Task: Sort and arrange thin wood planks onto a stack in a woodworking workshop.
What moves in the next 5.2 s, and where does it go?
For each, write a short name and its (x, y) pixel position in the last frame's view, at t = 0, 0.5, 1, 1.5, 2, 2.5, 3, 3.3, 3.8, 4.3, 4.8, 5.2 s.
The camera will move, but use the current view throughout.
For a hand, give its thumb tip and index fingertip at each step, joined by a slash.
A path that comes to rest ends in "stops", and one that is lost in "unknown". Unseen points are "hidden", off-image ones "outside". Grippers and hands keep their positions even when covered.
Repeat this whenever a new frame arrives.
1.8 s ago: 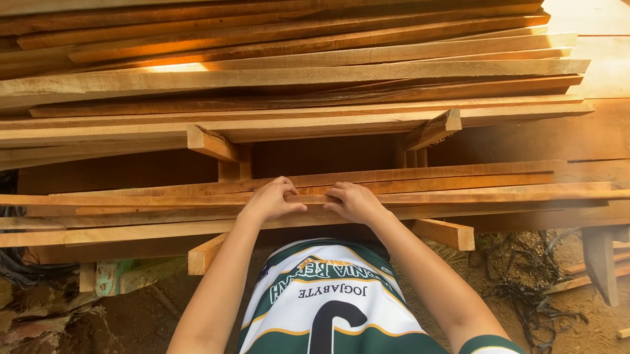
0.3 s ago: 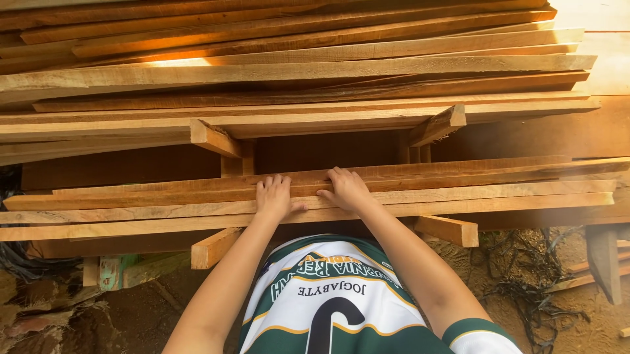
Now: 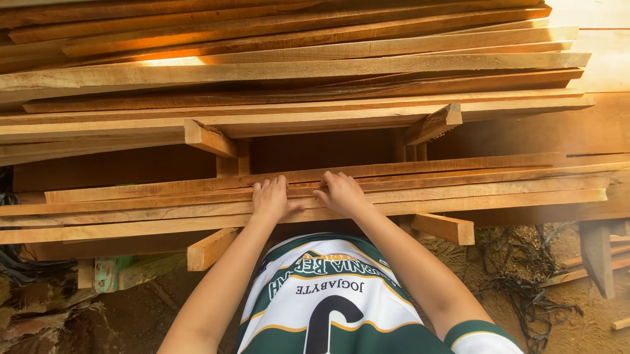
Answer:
long orange-brown wood plank: (315, 190) (314, 190) (310, 214) (315, 220) stops
pale straight wood plank: (311, 116) (311, 116) (311, 116) (311, 116) (311, 116) (311, 116) (303, 115) (309, 107) (313, 163) (301, 199) stops
left hand: (303, 205)/(284, 188) (299, 207)/(288, 188) (298, 226)/(299, 208) (308, 218)/(298, 215) (306, 231)/(308, 198) (318, 239)/(306, 204) (283, 140)/(260, 108) (254, 127)/(253, 107) (282, 176)/(278, 161) (286, 197)/(283, 190) (295, 212)/(282, 189) (294, 215)/(282, 191)
right hand: (315, 192)/(324, 186) (320, 201)/(322, 184) (324, 221)/(319, 203) (329, 207)/(334, 198) (319, 181)/(331, 173) (307, 170)/(310, 152) (322, 122)/(325, 108) (345, 117)/(348, 99) (336, 164)/(349, 163) (323, 200)/(331, 186) (326, 197)/(332, 188) (322, 202)/(329, 187)

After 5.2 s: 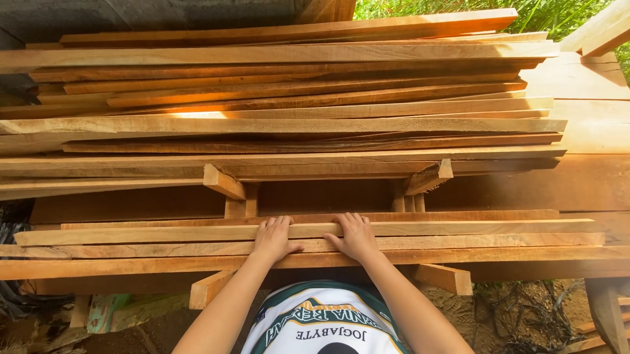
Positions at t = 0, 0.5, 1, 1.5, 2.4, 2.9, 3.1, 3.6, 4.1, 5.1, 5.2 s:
right hand: (329, 236)/(335, 222) (326, 240)/(333, 227) (329, 232)/(335, 225) (323, 214)/(335, 210) (329, 209)/(339, 210) (322, 235)/(332, 224) (322, 237)/(331, 225) (318, 238)/(320, 224) (318, 230)/(320, 217) (309, 229)/(318, 220) (311, 232)/(319, 221)

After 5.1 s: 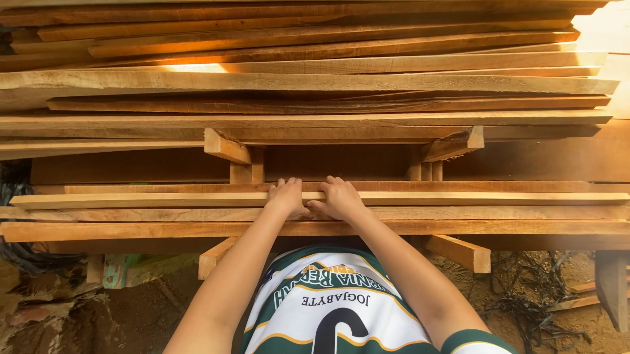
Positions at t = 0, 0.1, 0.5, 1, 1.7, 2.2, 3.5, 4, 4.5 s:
pale straight wood plank: (315, 199) (315, 199) (314, 212) (311, 217) (311, 211) (313, 215) (320, 211) stops
pale wavy-edged wood plank: (315, 82) (315, 82) (315, 82) (315, 82) (315, 82) (315, 82) (333, 90) (329, 170) (318, 186)
left hand: (309, 214)/(297, 187) (310, 216)/(297, 187) (307, 224)/(302, 195) (310, 235)/(307, 207) (302, 234)/(303, 205) (308, 237)/(301, 207) (324, 106)/(316, 83) (314, 184)/(307, 164) (311, 194)/(309, 180)
right hand: (313, 203)/(322, 193) (315, 206)/(323, 195) (322, 220)/(327, 209) (316, 221)/(318, 209) (314, 221)/(318, 203) (316, 216)/(318, 206) (350, 108)/(358, 81) (337, 186)/(342, 162) (330, 195)/(334, 179)

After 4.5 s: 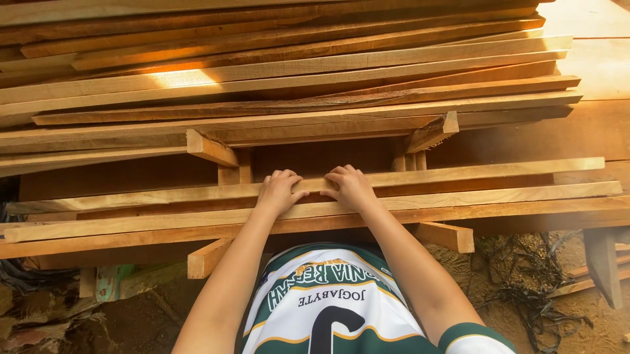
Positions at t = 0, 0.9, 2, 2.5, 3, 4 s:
pale wavy-edged wood plank: (310, 185) (309, 195) stops
left hand: (305, 195)/(301, 181) (302, 201)/(299, 192) (304, 182)/(296, 175) (307, 179)/(302, 184) (311, 180)/(307, 188) (311, 174)/(308, 186)
right hand: (323, 194)/(326, 179) (320, 195)/(327, 188) (315, 199)/(322, 193) (315, 201)/(325, 192) (318, 200)/(322, 189) (306, 204)/(312, 191)

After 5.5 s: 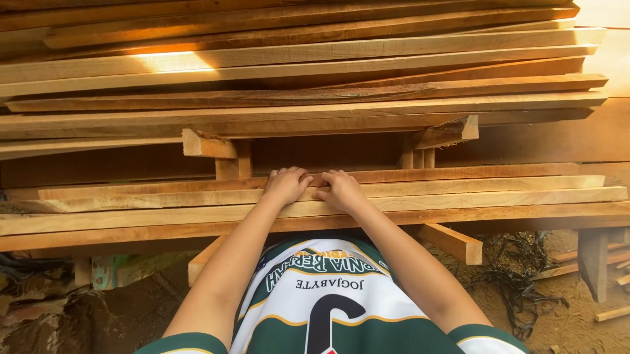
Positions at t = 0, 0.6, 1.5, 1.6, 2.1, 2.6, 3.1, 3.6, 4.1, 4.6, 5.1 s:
long orange-brown wood plank: (315, 222) (315, 222) (315, 217) (314, 211) (314, 174) (309, 179) (308, 180) (308, 181) (311, 179) (306, 179) (305, 180)
left hand: (308, 178)/(306, 173) (289, 235)/(293, 201) (292, 224)/(292, 209) (289, 218)/(287, 206) (289, 171)/(289, 169) (293, 187)/(288, 174) (294, 195)/(286, 176) (295, 198)/(285, 177) (295, 197)/(285, 174) stops
right hand: (315, 195)/(321, 188) (334, 235)/(329, 202) (339, 217)/(341, 205) (340, 212)/(343, 201) (332, 168)/(332, 164) (328, 186)/(331, 172) (323, 186)/(330, 174) (321, 188)/(329, 174) (318, 183)/(323, 172) (314, 188)/(318, 171) (313, 186)/(317, 173)

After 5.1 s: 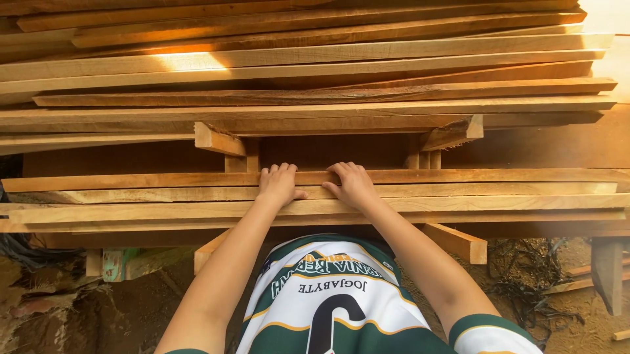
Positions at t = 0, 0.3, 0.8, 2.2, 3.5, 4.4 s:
pale straight wood plank: (317, 207) (317, 207) (317, 207) (317, 207) (321, 214) (323, 220)
left hand: (305, 196)/(294, 171) (302, 194)/(292, 172) (306, 195)/(294, 171) (313, 167)/(301, 177) (302, 219)/(302, 201) (299, 226)/(299, 207)
right hand: (325, 184)/(329, 172) (325, 179)/(331, 170) (328, 183)/(336, 170) (337, 167)/(346, 179) (355, 217)/(354, 201) (354, 225)/(355, 205)

